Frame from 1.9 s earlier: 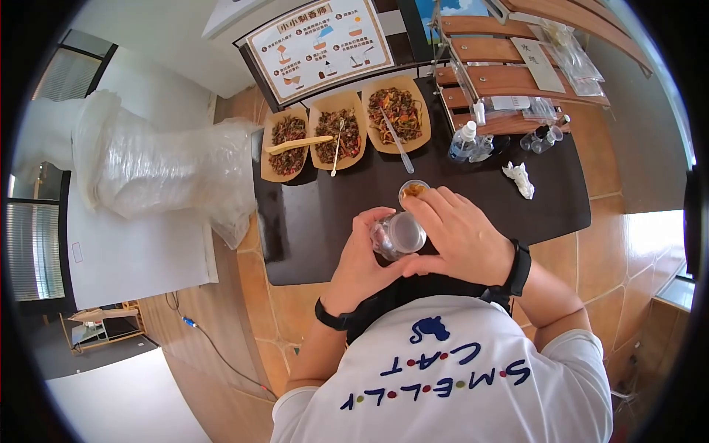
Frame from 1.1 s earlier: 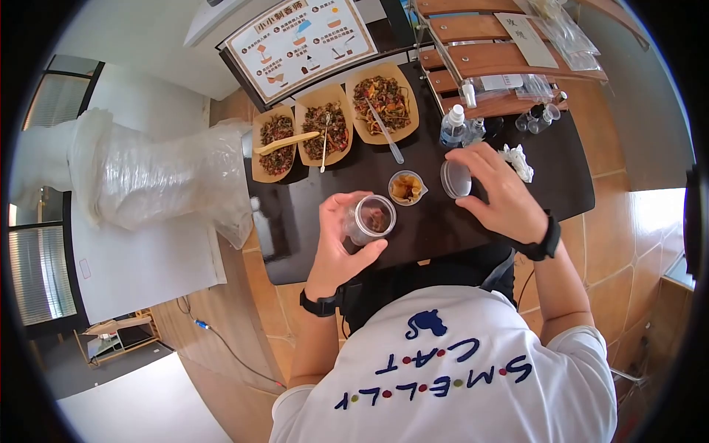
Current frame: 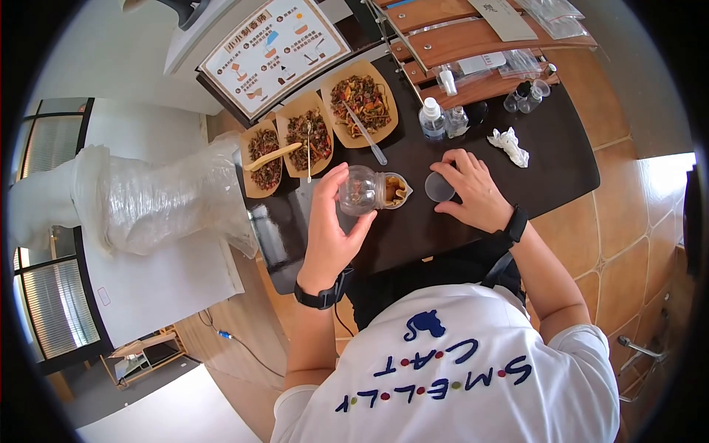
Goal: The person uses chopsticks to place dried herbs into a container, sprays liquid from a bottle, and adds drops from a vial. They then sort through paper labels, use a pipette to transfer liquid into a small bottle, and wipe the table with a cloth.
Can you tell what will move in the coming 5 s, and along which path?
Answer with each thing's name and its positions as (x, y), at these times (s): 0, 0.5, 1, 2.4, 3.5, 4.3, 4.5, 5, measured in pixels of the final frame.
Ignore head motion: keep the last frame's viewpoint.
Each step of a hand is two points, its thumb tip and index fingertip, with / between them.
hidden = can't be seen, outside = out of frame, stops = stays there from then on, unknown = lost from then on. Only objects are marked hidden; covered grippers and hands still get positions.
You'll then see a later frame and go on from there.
clear round jar: (362, 190) (376, 191) (382, 190) (383, 189) (342, 223) (345, 217) stops
left hand: (369, 213)/(343, 171) (372, 213)/(367, 169) (376, 215)/(364, 159) (378, 214)/(359, 160) (356, 233)/(324, 208) (352, 228)/(305, 206) (369, 221)/(340, 195) (378, 206)/(372, 195)
right hand: (442, 209)/(437, 169) (443, 207)/(437, 169) (443, 207)/(437, 169) (443, 205)/(436, 169) (428, 201)/(417, 168) (398, 195)/(398, 193) (399, 194)/(395, 193) (398, 191)/(394, 189)

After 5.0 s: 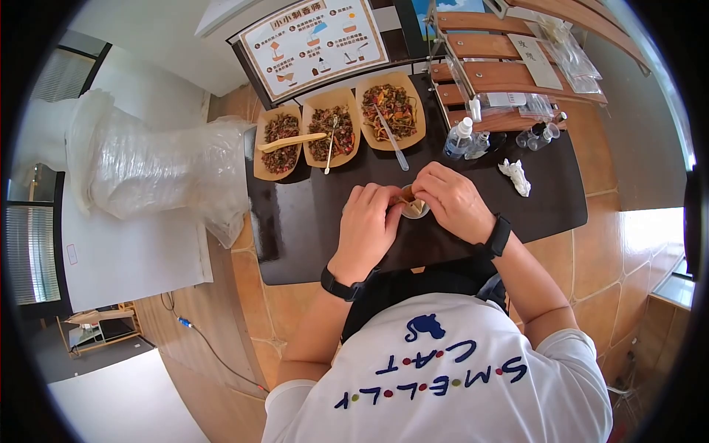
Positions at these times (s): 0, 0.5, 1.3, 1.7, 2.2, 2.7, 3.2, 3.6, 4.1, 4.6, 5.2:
brown filter paper with herbs: (410, 198) (411, 201) (355, 209) stops
small dark vial: (497, 141) (497, 141) (497, 141) (497, 141) (497, 141) (497, 141) (497, 139) (508, 140) (446, 188) (426, 195) (429, 198)
left hand: (399, 206)/(397, 194) (402, 202)/(400, 192) (340, 218)/(342, 210) (349, 220)/(350, 213) (352, 221)/(349, 205) (343, 225)/(338, 210) (341, 232)/(342, 225) (350, 232)/(349, 226) (335, 240)/(336, 235) (328, 243)/(328, 239) (335, 241)/(335, 236)
right hand: (423, 194)/(421, 191) (421, 190)/(417, 184) (432, 201)/(426, 183) (431, 205)/(423, 186) (446, 200)/(441, 182) (511, 155)/(519, 138) (492, 145)/(502, 130) (504, 145)/(512, 136) (456, 193)/(448, 177) (429, 202)/(438, 193) (433, 200)/(438, 193)

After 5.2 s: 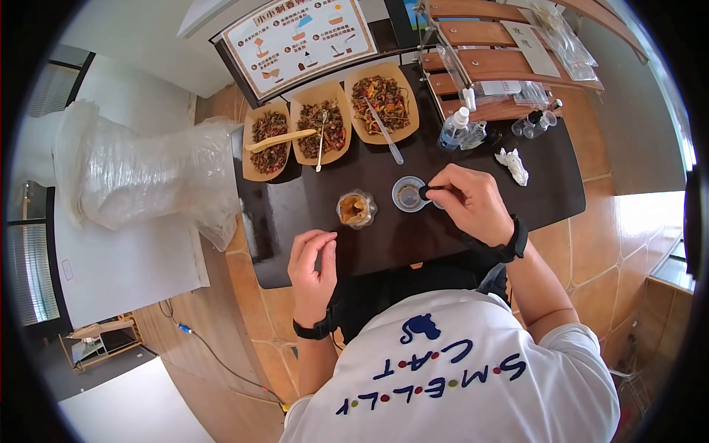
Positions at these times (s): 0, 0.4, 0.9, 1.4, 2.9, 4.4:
small dark vial: (428, 193) (429, 192) (526, 125) (504, 134) hidden (499, 135)
small clear glass perfume bottle: (473, 136) (473, 136) (473, 136) (473, 136) (479, 140) (387, 245)
spray pump cap with tube: hidden hidden hidden hidden (484, 130) (408, 234)
left hand: (331, 241)/(331, 237) (331, 241)/(332, 236) (335, 239)/(337, 234) (333, 241)/(335, 234) (333, 246)/(302, 220) (401, 248)/(390, 227)
right hand: (431, 195)/(437, 187) (435, 193)/(441, 186) (529, 132)/(534, 126) (509, 127)/(513, 123) (478, 148)/(485, 126) (417, 246)/(415, 221)

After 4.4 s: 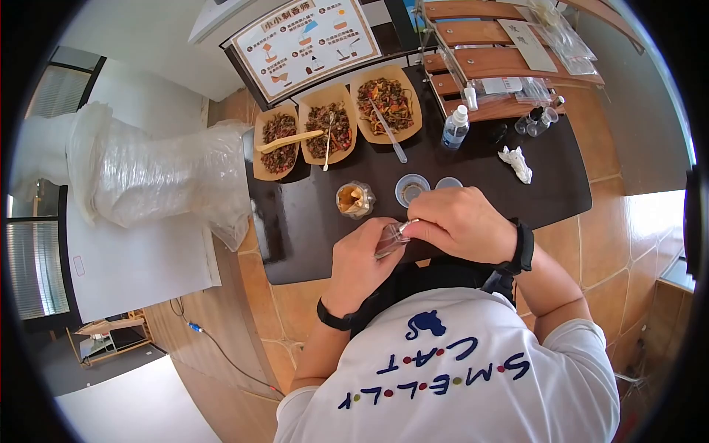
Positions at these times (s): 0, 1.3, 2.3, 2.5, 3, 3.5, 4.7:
small clear glass perfume bottle: (389, 240) (399, 243) (367, 248) (368, 248) (363, 248) (339, 263) (364, 246)
spray pump cap with tube: (408, 228) (418, 233) (483, 170) stops
clear plastic pipette: (389, 132) (389, 132) (389, 132) (389, 132) (389, 132) (382, 123) (429, 186)
left hand: (403, 243)/(392, 223) (413, 248)/(403, 227) (387, 250)/(373, 232) (388, 250)/(374, 232) (384, 249)/(369, 231) (357, 261)/(341, 246) (387, 248)/(371, 230)
right hand: (417, 240)/(414, 216) (427, 244)/(430, 227) (481, 177)/(483, 165) (481, 177)/(483, 166) (491, 204)/(495, 190) (378, 165)/(391, 162) (434, 191)/(430, 181)

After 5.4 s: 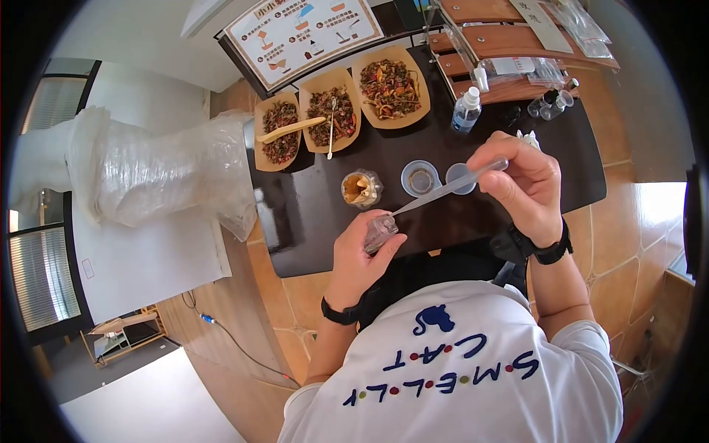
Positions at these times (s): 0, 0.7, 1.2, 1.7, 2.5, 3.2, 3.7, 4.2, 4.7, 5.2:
clear plastic pipette: (451, 187) (439, 207) (441, 173) (447, 169) (439, 201) (434, 176) (447, 188) (449, 176) (432, 177) (447, 187)
right hand: (482, 177)/(474, 165) (454, 193)/(456, 194) (444, 172)/(446, 163) (460, 164)/(461, 158) (455, 186)/(455, 186) (447, 167)/(448, 163) (471, 172)/(467, 164) (472, 158)/(474, 157) (443, 172)/(445, 169) (472, 169)/(467, 162)

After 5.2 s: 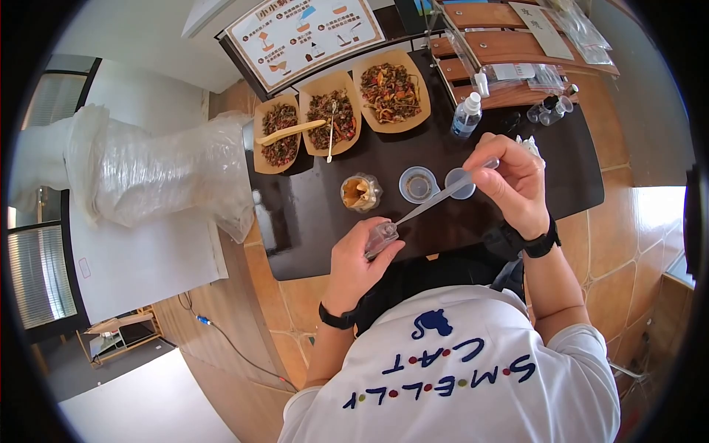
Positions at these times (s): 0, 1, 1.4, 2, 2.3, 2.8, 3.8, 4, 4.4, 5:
clear plastic pipette: (448, 193) (434, 184) (449, 188) (439, 203) (444, 173) (446, 186) (447, 184) (437, 193) (434, 194) (446, 195)
right hand: (474, 175)/(468, 168) (440, 180)/(443, 176) (479, 163)/(476, 160) (455, 188)/(456, 186) (458, 166)/(461, 164) (469, 167)/(467, 165) (470, 166)/(472, 166) (446, 188)/(450, 181) (438, 194)/(442, 190) (473, 178)/(472, 171)

